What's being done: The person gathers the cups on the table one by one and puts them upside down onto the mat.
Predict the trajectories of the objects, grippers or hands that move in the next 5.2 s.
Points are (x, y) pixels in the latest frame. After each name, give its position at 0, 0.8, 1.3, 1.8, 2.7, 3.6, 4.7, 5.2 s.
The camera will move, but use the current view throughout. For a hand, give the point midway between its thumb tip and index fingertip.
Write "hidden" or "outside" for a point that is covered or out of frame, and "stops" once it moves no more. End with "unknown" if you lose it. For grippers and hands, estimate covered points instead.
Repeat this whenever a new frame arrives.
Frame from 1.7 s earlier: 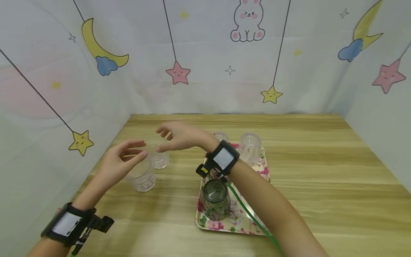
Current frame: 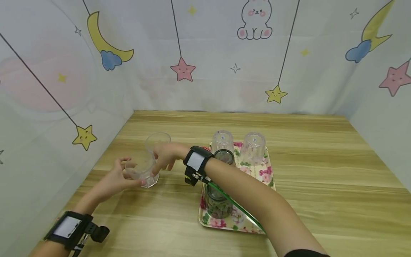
clear plastic cup: (143, 170) (143, 169) (140, 165) (138, 158) (136, 149) (140, 144) (165, 135) (176, 134)
left hand: (136, 168) (136, 166) (133, 163) (129, 156) (126, 148) (130, 145) (154, 134) (165, 134)
right hand: (152, 170) (150, 168) (149, 165) (141, 152) (140, 144) (145, 139) (169, 131) (180, 132)

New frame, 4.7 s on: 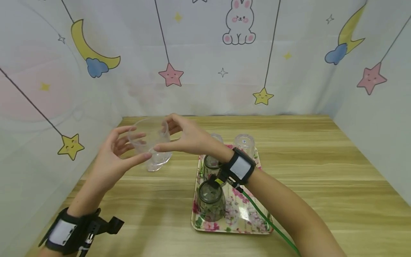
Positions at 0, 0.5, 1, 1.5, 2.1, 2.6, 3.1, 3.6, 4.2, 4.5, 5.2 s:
clear plastic cup: (152, 140) (164, 138) (175, 139) (187, 138) (201, 136) (211, 137) (222, 139) (231, 140) (234, 140) stops
left hand: (142, 140) (153, 139) (164, 138) (176, 138) (189, 135) (201, 134) (211, 136) (219, 136) (222, 137) stops
right hand: (157, 136) (168, 136) (179, 135) (191, 135) (205, 133) (216, 134) (227, 136) (235, 133) (237, 134) stops

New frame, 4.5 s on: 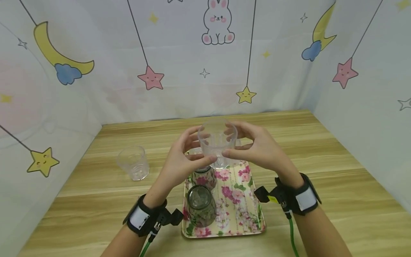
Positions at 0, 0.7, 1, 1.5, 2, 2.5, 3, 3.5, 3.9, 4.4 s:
clear plastic cup: (218, 143) (219, 144) (219, 143) (219, 138) (220, 135) (218, 133) (216, 131) (214, 131) (213, 133) (213, 135)
left hand: (206, 141) (207, 142) (208, 143) (211, 147) (208, 143) (203, 142) (198, 139) (195, 138) (194, 138) (192, 136)
right hand: (221, 138) (221, 139) (223, 137) (224, 134) (225, 132) (227, 132) (227, 133) (227, 137) (226, 139) (225, 143)

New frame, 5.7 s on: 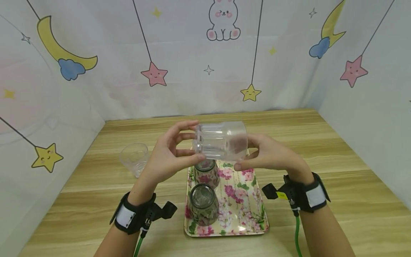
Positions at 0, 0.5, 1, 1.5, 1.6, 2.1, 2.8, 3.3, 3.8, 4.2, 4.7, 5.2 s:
clear plastic cup: (222, 141) (222, 144) (224, 145) (228, 156) (228, 159) (229, 163) (226, 156) (223, 145) (221, 143) (221, 144) (222, 149) (225, 153)
left hand: (198, 139) (199, 142) (202, 144) (210, 152) (211, 154) (213, 158) (208, 146) (207, 136) (208, 142) (207, 142) (210, 146) (214, 149)
right hand: (227, 154) (227, 156) (229, 143) (225, 150) (224, 153) (221, 161) (221, 154) (221, 144) (219, 143) (219, 143) (221, 140) (223, 146)

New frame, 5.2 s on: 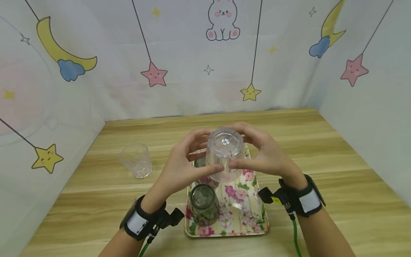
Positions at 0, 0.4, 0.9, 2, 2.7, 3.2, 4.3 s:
clear plastic cup: (225, 153) (234, 149) (240, 154) (241, 168) stops
left hand: (214, 149) (223, 144) (231, 150) (229, 165) stops
right hand: (223, 147) (231, 143) (237, 148) (236, 160) stops

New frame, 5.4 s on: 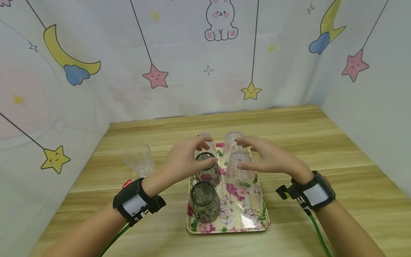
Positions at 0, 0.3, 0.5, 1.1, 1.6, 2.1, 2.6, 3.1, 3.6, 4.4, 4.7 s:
clear plastic cup: (140, 160) (140, 160) (140, 160) (140, 160) (140, 160) (140, 160) (140, 160) (139, 159) (138, 157) (137, 151) (136, 148)
left hand: (212, 150) (198, 149) (187, 147) (151, 152) (130, 152) (124, 152) (127, 157) (130, 158) (130, 155) (128, 148) (127, 146)
right hand: (232, 151) (219, 145) (205, 142) (160, 138) (139, 142) (139, 148) (143, 157) (146, 157) (145, 153) (144, 144) (145, 143)

